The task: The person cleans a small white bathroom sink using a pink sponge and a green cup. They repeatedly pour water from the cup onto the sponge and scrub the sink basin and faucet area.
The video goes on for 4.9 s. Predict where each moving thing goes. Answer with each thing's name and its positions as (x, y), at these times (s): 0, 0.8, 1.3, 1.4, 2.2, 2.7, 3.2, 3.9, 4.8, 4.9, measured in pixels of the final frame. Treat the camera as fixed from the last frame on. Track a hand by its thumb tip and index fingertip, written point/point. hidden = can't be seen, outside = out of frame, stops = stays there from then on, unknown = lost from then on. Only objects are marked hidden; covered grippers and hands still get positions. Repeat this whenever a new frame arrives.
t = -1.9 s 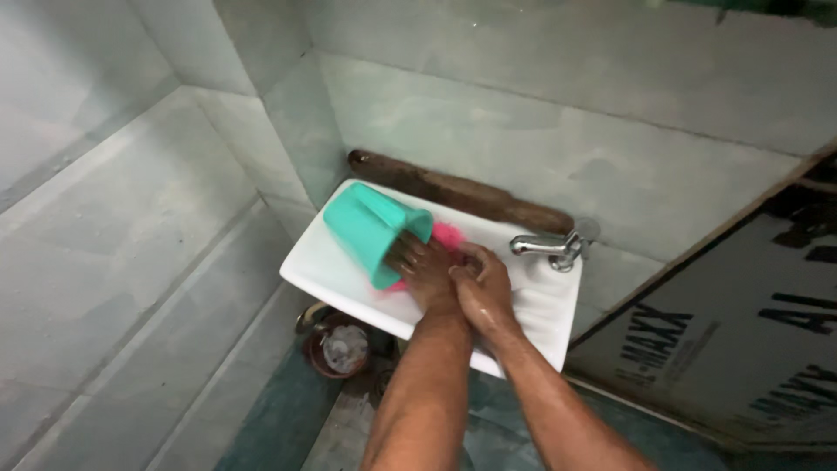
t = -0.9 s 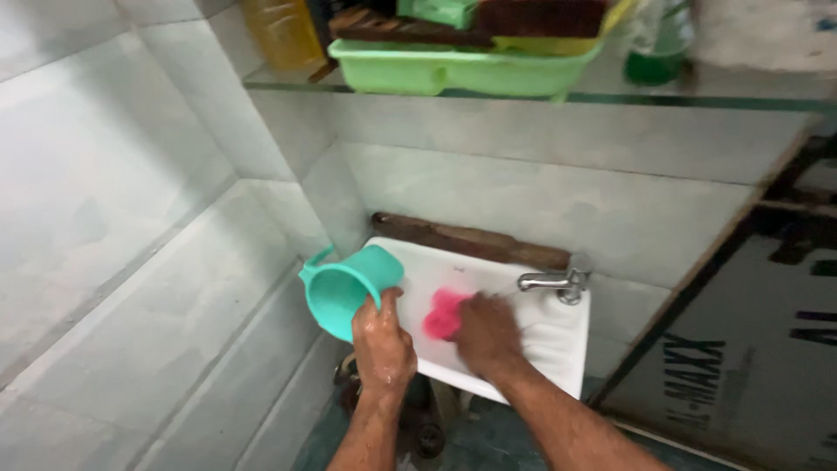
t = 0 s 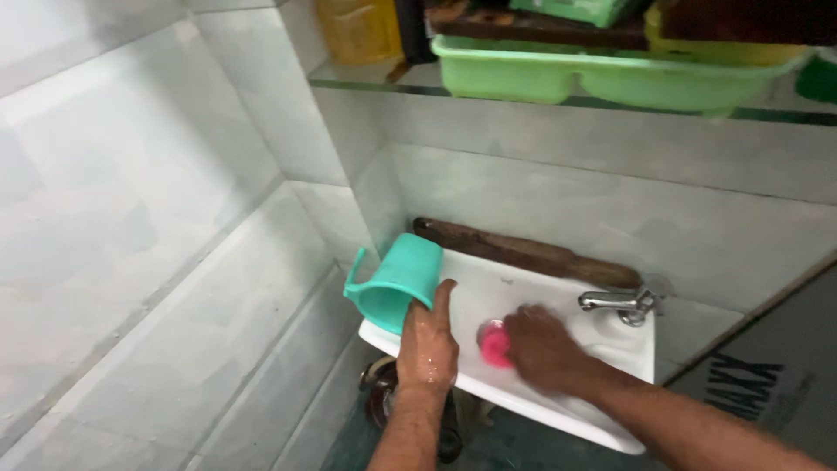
pink sponge: (500, 347) (459, 290) (492, 359) (480, 338) (530, 374) (524, 365) (554, 352) (555, 295) (670, 306) (643, 307)
right hand: (500, 361)/(497, 338) (487, 302)/(464, 280) (514, 365)/(510, 330) (493, 336)/(490, 320) (540, 380)/(538, 351) (537, 381)/(521, 353) (570, 362)/(551, 347) (580, 302)/(587, 292) (544, 314)/(558, 302) (523, 329)/(544, 329)

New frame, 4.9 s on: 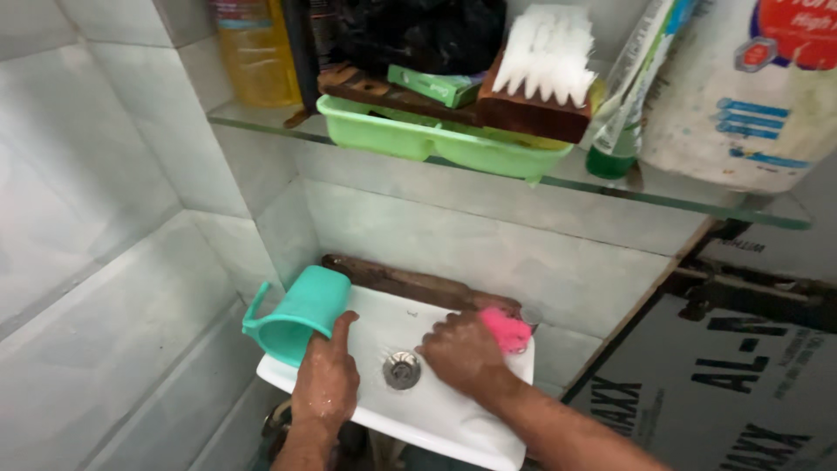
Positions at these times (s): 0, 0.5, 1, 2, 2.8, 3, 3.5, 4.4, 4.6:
teal green plastic cup with handle: (303, 314) (301, 314) (304, 317) (393, 341) (390, 325) (378, 327) (293, 313) (305, 315) (298, 312)
pink sponge: (504, 331) (525, 347) (459, 377) (423, 388) (423, 388) (423, 388) (357, 351) (375, 398) (404, 429)
left hand: (342, 361)/(350, 314) (338, 363)/(347, 313) (341, 360)/(351, 313) (457, 369)/(449, 341) (438, 343)/(421, 315) (408, 359)/(406, 345) (312, 368)/(312, 334) (314, 369)/(312, 332) (311, 370)/(307, 330)
right hand: (420, 354)/(439, 354) (442, 327)/(461, 317) (414, 417)/(419, 380) (493, 392)/(493, 361) (500, 379)/(495, 356) (462, 386)/(480, 351) (377, 382)/(368, 350) (386, 404)/(385, 388) (417, 443)/(413, 401)

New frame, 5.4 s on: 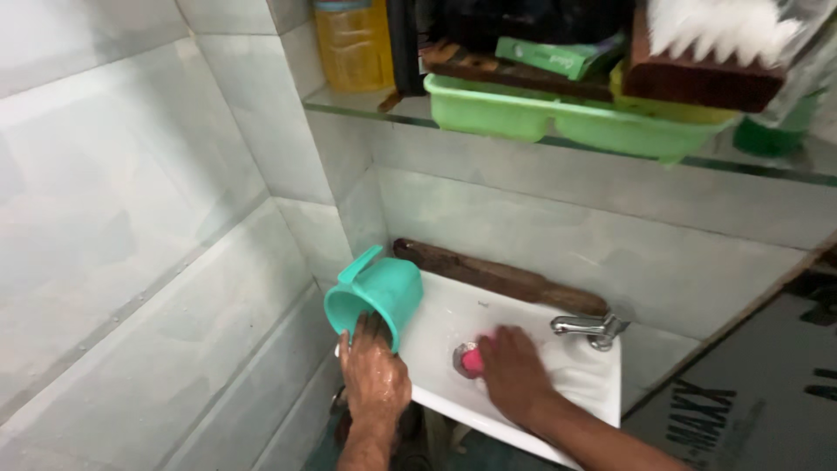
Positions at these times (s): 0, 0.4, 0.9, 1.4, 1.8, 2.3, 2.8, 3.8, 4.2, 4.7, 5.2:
pink sponge: (476, 360) (420, 318) (427, 314) (439, 360) (527, 338) (519, 340) (483, 365) (470, 349) (446, 368) (495, 385) (420, 317)
right hand: (484, 370)/(482, 333) (442, 320)/(424, 299) (449, 326)/(436, 294) (456, 373)/(451, 343) (530, 354)/(524, 313) (535, 366)/(526, 331) (491, 391)/(486, 359) (470, 375)/(465, 368) (454, 369)/(452, 361) (493, 385)/(490, 370) (420, 343)/(420, 313)

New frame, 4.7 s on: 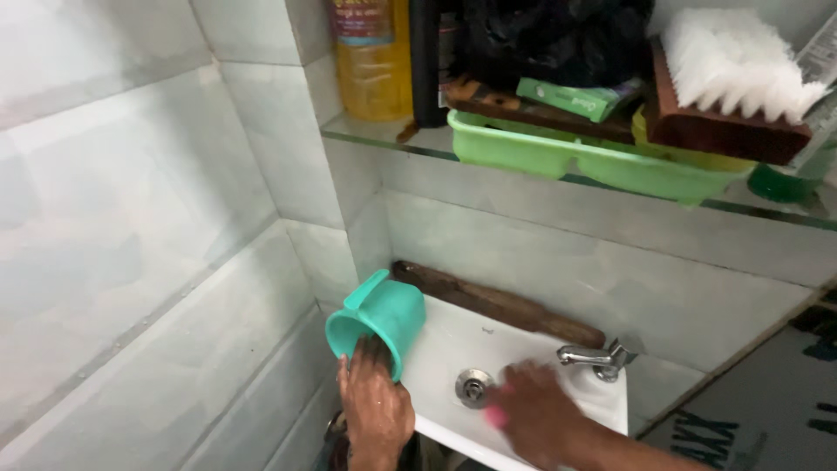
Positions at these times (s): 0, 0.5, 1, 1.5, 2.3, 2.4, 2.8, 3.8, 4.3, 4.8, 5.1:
teal green plastic cup with handle: (378, 324) (376, 324) (380, 328) (379, 346) (381, 333) (382, 334) (375, 333) (479, 377) (486, 390) (513, 391) (508, 390)
pink sponge: (497, 415) (427, 330) (515, 369) (515, 379) (636, 223) (602, 295) (496, 410) (701, 455) stops
left hand: (392, 384)/(384, 342) (395, 384)/(382, 342) (395, 395)/(384, 344) (402, 392)/(384, 357) (396, 395)/(384, 347) (396, 397)/(385, 346) (394, 401)/(378, 347) (529, 411)/(524, 387) (543, 446)/(537, 440) (554, 443)/(560, 432) (550, 443)/(551, 436)
right hand: (495, 414)/(492, 398) (422, 368)/(423, 337) (514, 402)/(503, 380) (514, 399)/(494, 378) (632, 266)/(587, 236) (574, 331)/(551, 299) (497, 442)/(505, 404) (568, 425)/(571, 384) (587, 407)/(576, 389) stops

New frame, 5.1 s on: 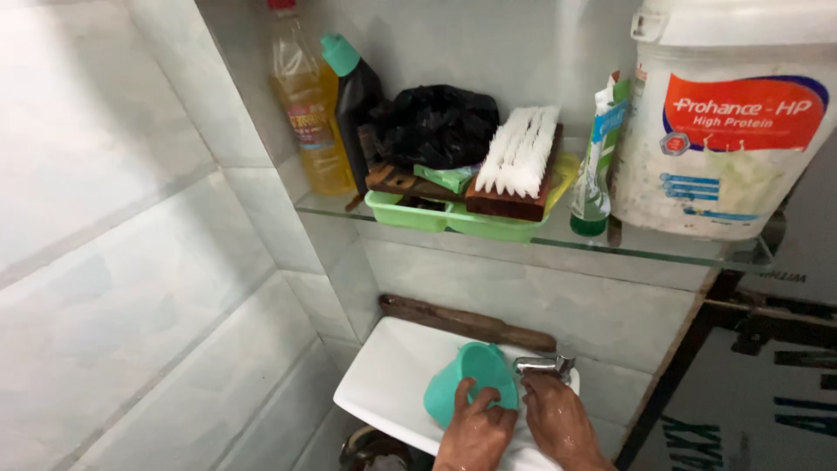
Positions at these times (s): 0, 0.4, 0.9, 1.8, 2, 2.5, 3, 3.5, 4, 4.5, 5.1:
teal green plastic cup with handle: (468, 385) (467, 387) (465, 384) (460, 375) (456, 379) (451, 380) (446, 374) (444, 371) (452, 367) (455, 380) (457, 380)
left hand: (503, 426)/(505, 420) (503, 429)/(501, 423) (502, 425)/(502, 417) (505, 410)/(504, 399) (507, 398)/(498, 379) (503, 403)/(497, 377) (500, 394)/(496, 380) (498, 383)/(496, 381) (506, 388)/(503, 378) (504, 420)/(510, 400) (486, 423)/(486, 428)
right hand: (532, 392)/(527, 378) (530, 398)/(524, 382) (525, 400)/(516, 383) (522, 389)/(517, 368) (522, 390)/(515, 369) (531, 400)/(517, 371) (528, 390)/(514, 374) (517, 388)/(501, 372) (511, 391)/(499, 375) (519, 398)/(508, 374) (524, 394)/(506, 377)

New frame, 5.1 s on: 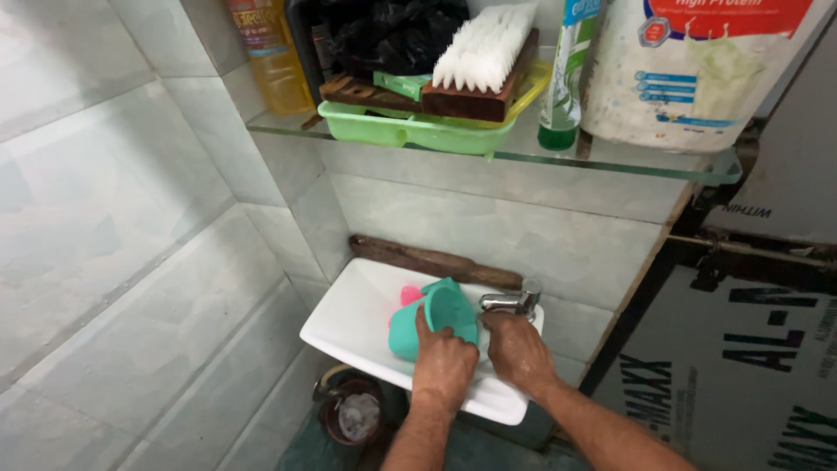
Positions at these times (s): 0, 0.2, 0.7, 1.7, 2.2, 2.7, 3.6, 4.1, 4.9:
teal green plastic cup with handle: (433, 321) (439, 322) (441, 322) (441, 321) (442, 321) (442, 322) (442, 323) (442, 324) (419, 348)
left hand: (461, 361)/(461, 366) (466, 363)/(469, 360) (467, 356)/(473, 351) (462, 357)/(470, 347) (465, 356)/(473, 346) (467, 355)/(473, 345) (469, 356)/(475, 343) (473, 358)/(473, 350) (429, 357)/(421, 355)

